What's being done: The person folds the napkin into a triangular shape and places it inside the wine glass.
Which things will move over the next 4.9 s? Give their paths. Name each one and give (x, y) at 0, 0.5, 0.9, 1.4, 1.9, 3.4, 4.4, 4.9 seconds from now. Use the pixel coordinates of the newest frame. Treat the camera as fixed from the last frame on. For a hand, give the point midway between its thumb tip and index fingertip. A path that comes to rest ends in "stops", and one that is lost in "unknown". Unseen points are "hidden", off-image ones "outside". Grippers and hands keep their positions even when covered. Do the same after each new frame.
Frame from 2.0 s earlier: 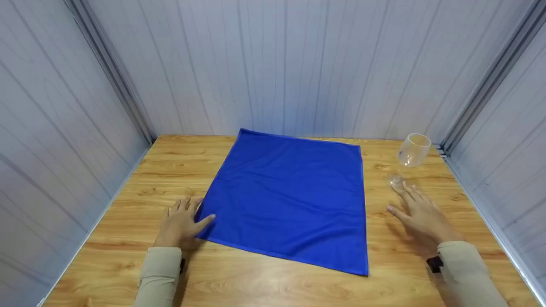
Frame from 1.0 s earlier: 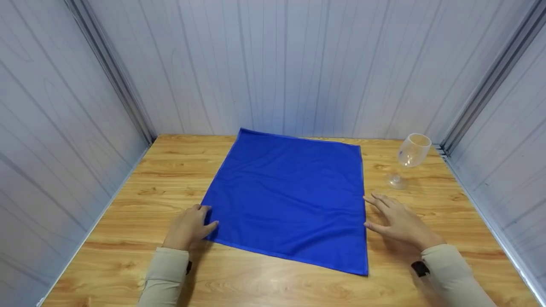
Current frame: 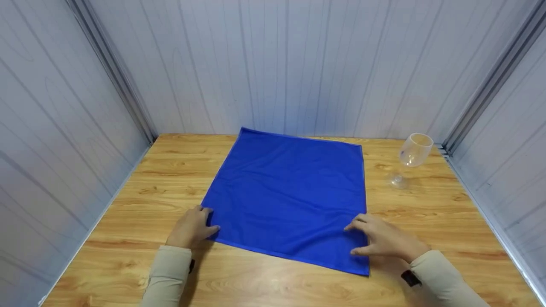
right hand: (345, 241) (352, 264) (355, 270) (358, 264) (353, 238) (317, 186) (300, 185) (301, 191)

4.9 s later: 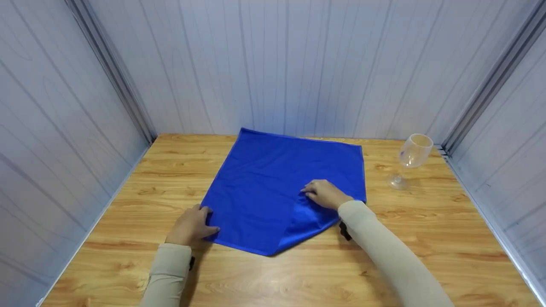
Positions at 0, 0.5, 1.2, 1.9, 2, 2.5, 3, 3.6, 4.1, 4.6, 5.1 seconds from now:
blue cloth napkin: (291, 191) (293, 193) (296, 196) (297, 198) (297, 198) (298, 200) stops
left hand: (211, 219) (213, 216) (215, 212) (215, 211) (215, 211) (216, 208) (216, 206) stops
right hand: (300, 191) (303, 195) (305, 201) (306, 204) (306, 205) (307, 207) (306, 210) (307, 211) (308, 215) (310, 213) (306, 197)

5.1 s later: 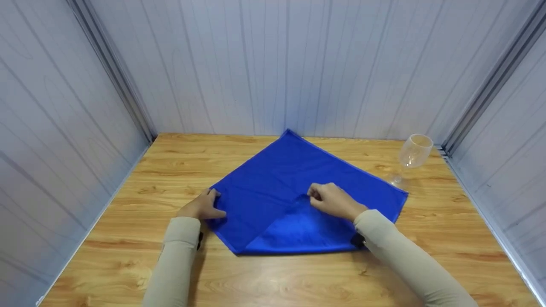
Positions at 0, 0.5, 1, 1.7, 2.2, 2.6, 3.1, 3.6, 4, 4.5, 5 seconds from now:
blue cloth napkin: (300, 202) (300, 199) (300, 198) (300, 198) (301, 199) (303, 201) (306, 205) (310, 209) (313, 213) (317, 217) (317, 217)
left hand: (219, 203) (220, 203) (220, 203) (220, 203) (220, 203) (221, 204) (224, 207) (227, 211) (230, 214) stops
right hand: (307, 197) (299, 180) (298, 179) (300, 184) (302, 189) (304, 192) (309, 196) (313, 201) (316, 204) (320, 209) (322, 209)

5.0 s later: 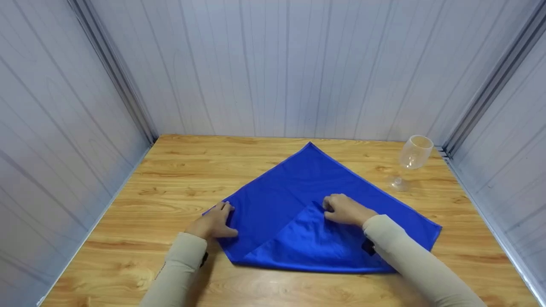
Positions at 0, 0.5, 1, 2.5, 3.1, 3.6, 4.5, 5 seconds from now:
left hand: (232, 219) (232, 218) (229, 215) (228, 215) (227, 220) (224, 223) (202, 219) (202, 219)
right hand: (323, 211) (321, 193) (319, 179) (326, 184) (328, 188) stops

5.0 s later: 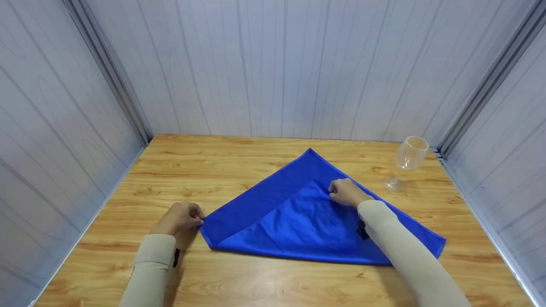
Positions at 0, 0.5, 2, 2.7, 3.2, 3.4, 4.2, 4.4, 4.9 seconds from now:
left hand: (199, 220) (199, 220) (199, 222) (197, 228) (214, 229) (215, 232) (216, 221) (215, 221) (212, 219)
right hand: (327, 191) (329, 173) (338, 183) (341, 189) (342, 187) (342, 186) (345, 183) stops

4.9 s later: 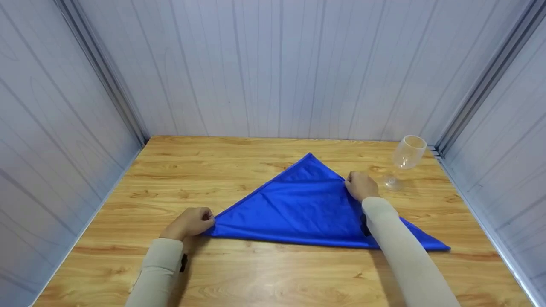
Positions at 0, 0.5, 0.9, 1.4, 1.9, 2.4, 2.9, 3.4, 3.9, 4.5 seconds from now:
left hand: (209, 221) (210, 220) (210, 220) (210, 222) (211, 220) (210, 221) (209, 221) (218, 216) (245, 221) (278, 238)
right hand: (345, 181) (347, 179) (349, 178) (344, 175) (349, 180) (348, 179) (347, 180) (348, 183) (351, 187) (354, 192)

